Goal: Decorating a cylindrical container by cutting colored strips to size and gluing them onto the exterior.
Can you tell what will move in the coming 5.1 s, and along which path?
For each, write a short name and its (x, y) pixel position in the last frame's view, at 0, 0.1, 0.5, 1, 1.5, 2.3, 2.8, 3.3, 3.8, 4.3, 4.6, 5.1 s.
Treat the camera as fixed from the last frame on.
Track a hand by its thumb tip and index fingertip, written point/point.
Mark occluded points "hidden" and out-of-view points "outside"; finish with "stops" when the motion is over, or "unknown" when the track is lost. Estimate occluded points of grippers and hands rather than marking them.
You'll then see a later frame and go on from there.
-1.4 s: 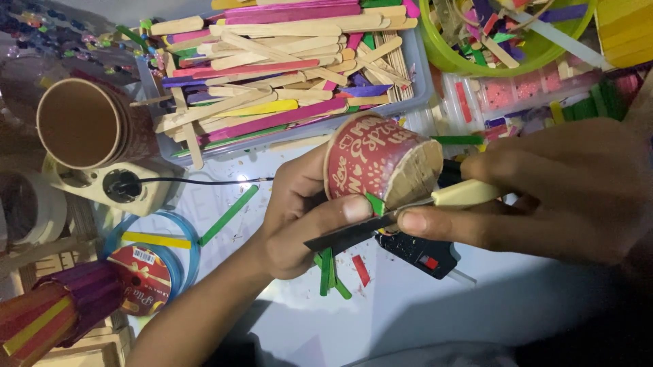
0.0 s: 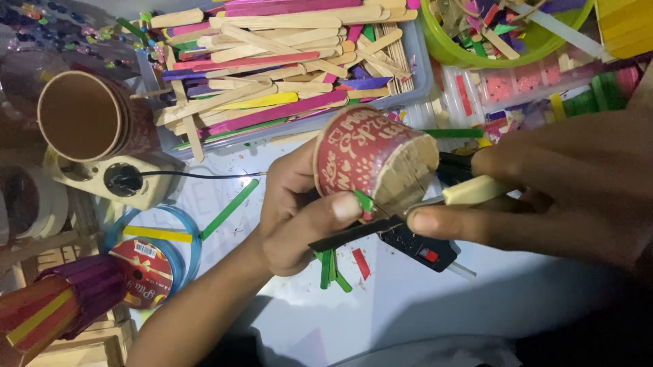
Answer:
red paper cup with wooden stick base: (374, 160) (383, 161) (387, 163) (379, 164) (388, 167) (389, 170) (393, 171) (390, 174) (382, 167) (347, 126) stops
utility knife with cream handle: (431, 203) (425, 203) (419, 202) (430, 201) (427, 200) (424, 208) (421, 200) (429, 190) (453, 145) (449, 161) (441, 169) (442, 168)
left hand: (354, 202)/(377, 173) (359, 203)/(384, 170) (367, 201)/(389, 163) (360, 207)/(389, 161) (368, 205)/(387, 154) (363, 207)/(394, 158) (365, 202)/(394, 142) (356, 199)/(394, 146) (350, 186)/(383, 136) (321, 157)/(341, 92) (328, 159)/(344, 90) (327, 156)/(337, 87)
right hand: (498, 199)/(419, 215) (479, 196)/(412, 221) (460, 193)/(407, 219) (497, 197)/(422, 216) (486, 196)/(414, 210) (462, 194)/(408, 223) (450, 210)/(405, 218) (476, 197)/(417, 207) (510, 165)/(469, 131) (511, 181)/(455, 140) (504, 204)/(439, 156) (508, 192)/(440, 155)

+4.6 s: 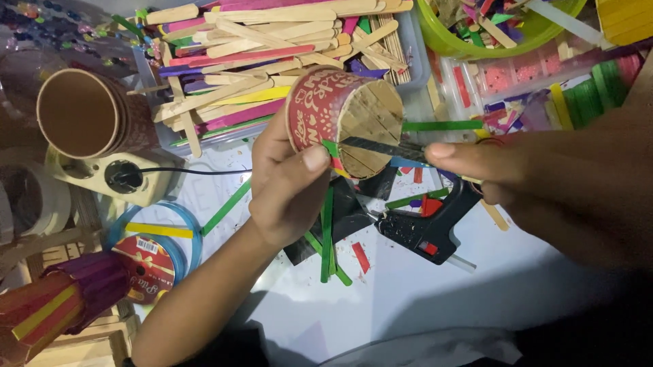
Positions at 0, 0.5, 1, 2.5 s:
red paper cup with wooden stick base: (344, 120) (340, 118) (355, 110) (355, 126)
utility knife with cream handle: (437, 162) (438, 160) (501, 95) (495, 42)
left hand: (323, 153)/(339, 84) (322, 150)/(332, 81) (367, 157)/(370, 134) (390, 161)/(351, 151)
right hand: (500, 196)/(435, 149) (504, 184)/(435, 148) (461, 166)/(467, 113) (488, 64)/(464, 41)

